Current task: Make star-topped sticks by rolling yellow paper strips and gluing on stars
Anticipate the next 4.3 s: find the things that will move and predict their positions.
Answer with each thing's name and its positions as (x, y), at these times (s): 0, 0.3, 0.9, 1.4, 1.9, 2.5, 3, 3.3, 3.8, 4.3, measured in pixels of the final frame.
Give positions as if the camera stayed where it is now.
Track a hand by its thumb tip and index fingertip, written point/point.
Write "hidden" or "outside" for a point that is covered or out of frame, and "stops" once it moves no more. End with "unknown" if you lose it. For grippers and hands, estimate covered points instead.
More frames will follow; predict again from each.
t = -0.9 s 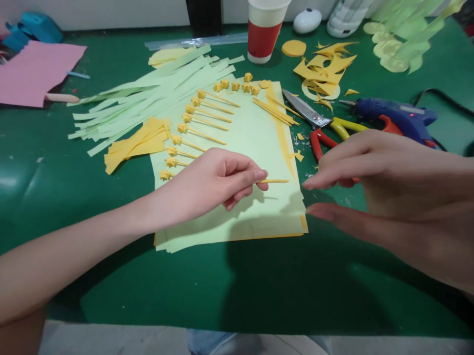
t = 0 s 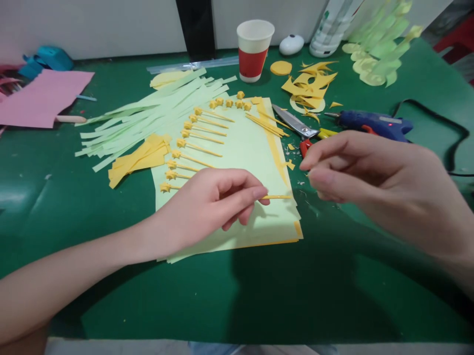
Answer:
rolled yellow paper stick: (272, 197) (274, 193) (270, 173) (272, 175) (273, 177) (272, 182) (260, 193) (264, 199) (274, 212) (274, 204)
left hand: (265, 191)/(259, 215) (264, 187)/(258, 214) (257, 170)/(258, 187) (261, 173)/(256, 193) (262, 174)/(256, 196) (263, 180)/(258, 198) (273, 197)/(268, 198) (274, 204)/(271, 207) (281, 213)/(272, 219) (278, 212)/(270, 213)
right hand: (305, 174)/(305, 179) (285, 207)/(297, 203) (296, 185)/(295, 188) (298, 162)/(291, 175) (295, 162)/(283, 155) (286, 167)/(331, 198) (292, 169)/(291, 176) (281, 211)/(264, 209) (283, 220)/(280, 233) (287, 212)/(277, 214)

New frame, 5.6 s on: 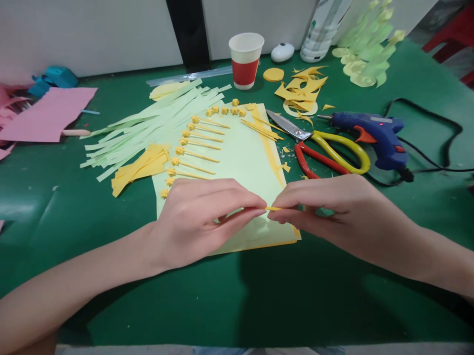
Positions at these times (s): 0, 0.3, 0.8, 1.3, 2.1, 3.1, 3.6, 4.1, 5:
rolled yellow paper stick: (270, 209) (267, 207) (265, 197) (228, 154) (246, 150) hidden hidden hidden hidden
left hand: (259, 211)/(262, 215) (262, 210)/(260, 213) (260, 196)/(258, 205) (225, 153)/(224, 156) (241, 147)/(246, 149) (280, 203)/(283, 189) (298, 216)/(297, 203) (288, 192)/(294, 208) (292, 205)/(292, 220)
right hand: (271, 215)/(281, 230) (275, 214)/(276, 226) (280, 198)/(281, 212) (290, 178)/(312, 196) (321, 186)/(323, 187) (289, 201)/(291, 195) (287, 209)/(299, 201) (294, 193)/(303, 196) (298, 201)/(311, 201)

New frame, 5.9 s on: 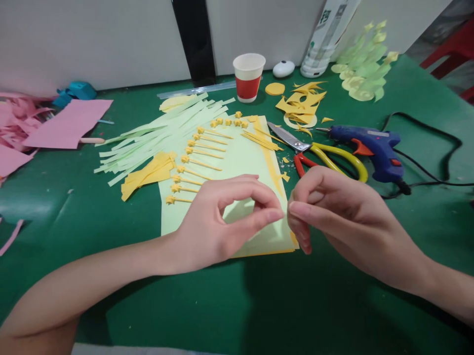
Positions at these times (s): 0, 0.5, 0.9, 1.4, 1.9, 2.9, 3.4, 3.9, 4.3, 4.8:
left hand: (281, 209)/(279, 223) (284, 214)/(284, 222) (282, 220)/(277, 234) (286, 211)/(286, 216) (281, 212)/(286, 216) (273, 199)/(271, 210) (261, 201)/(267, 204) (261, 202)/(272, 187) (265, 218)/(266, 215) (245, 247)/(252, 238)
right hand: (290, 204)/(305, 217) (286, 209)/(299, 219) (286, 202)/(298, 210) (284, 201)/(299, 213) (284, 205)/(299, 218) (289, 196)/(308, 210) (296, 185)/(321, 219) (294, 195)/(333, 230) (303, 247)/(279, 239) (318, 223)/(303, 225)

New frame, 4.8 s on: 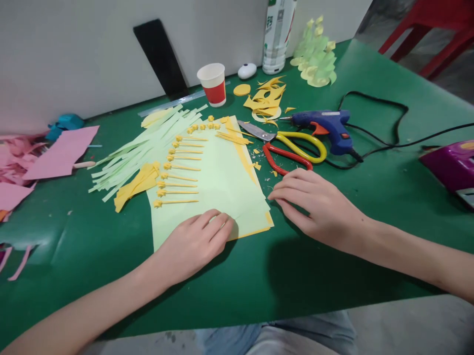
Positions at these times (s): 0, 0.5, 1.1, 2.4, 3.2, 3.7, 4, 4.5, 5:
left hand: (225, 233)/(230, 224) (221, 234)/(230, 221) (216, 233)/(232, 223) (221, 237)/(232, 224) (228, 236)/(228, 226) (229, 235)/(233, 218) (226, 234)/(229, 223) (221, 229)/(224, 209) (227, 239)/(226, 214)
right hand: (277, 200)/(270, 204) (283, 233)/(278, 233) (280, 235)/(278, 233) (276, 238)/(270, 231) (276, 240)/(277, 235) (270, 245)/(263, 227) (269, 230)/(261, 221) (277, 222)/(279, 222) (276, 226)/(270, 223)

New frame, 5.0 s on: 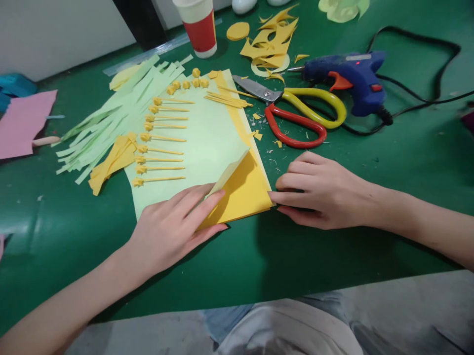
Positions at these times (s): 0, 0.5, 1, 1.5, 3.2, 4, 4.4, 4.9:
bunch of rolled yellow paper sticks: (227, 99) (227, 99) (227, 99) (227, 99) hidden hidden hidden (240, 94)
large yellow paper sheet: (244, 192) (235, 185) (232, 183) (222, 192) hidden (243, 78) (224, 232) (237, 247)
light green paper sheets: (199, 151) (195, 148) (191, 148) (175, 149) (159, 218) (183, 171) stops
left hand: (222, 221)/(219, 193) (201, 201)/(203, 209) (195, 199)/(207, 206) (182, 203)/(203, 182) unknown
right hand: (279, 206)/(271, 202) (279, 198)/(270, 198) (257, 153)/(248, 175) (220, 211)/(230, 239) unknown

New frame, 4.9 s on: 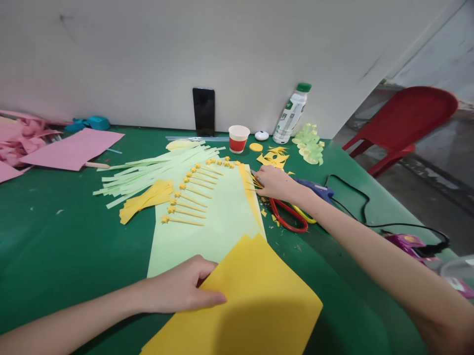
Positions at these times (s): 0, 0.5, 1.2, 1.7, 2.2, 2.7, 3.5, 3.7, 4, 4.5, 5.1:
bunch of rolled yellow paper sticks: (256, 181) (263, 187) (264, 185) (265, 183) (268, 182) (271, 167) (237, 184) (241, 184) (241, 182) (234, 198) (242, 182)
large yellow paper sheet: (248, 306) (247, 301) (243, 305) (240, 312) stops
left hand: (225, 300)/(213, 304) (225, 301)/(214, 306) (225, 303)/(211, 308) (225, 306)/(205, 305) (224, 304)/(211, 310) (225, 305)/(215, 315) (225, 305)/(210, 307) (224, 305)/(211, 310) (227, 305)/(214, 314) (226, 306)/(208, 306) (226, 306)/(211, 310)
right hand: (253, 187)/(253, 179) (250, 181)/(251, 175) (245, 183)/(250, 177) (254, 177)/(258, 170) (259, 177)/(263, 175) (269, 156)/(266, 163) (231, 181)/(233, 180) (234, 177)/(238, 181) (240, 181)/(240, 187) (221, 202)/(225, 201) (231, 170)/(229, 169)

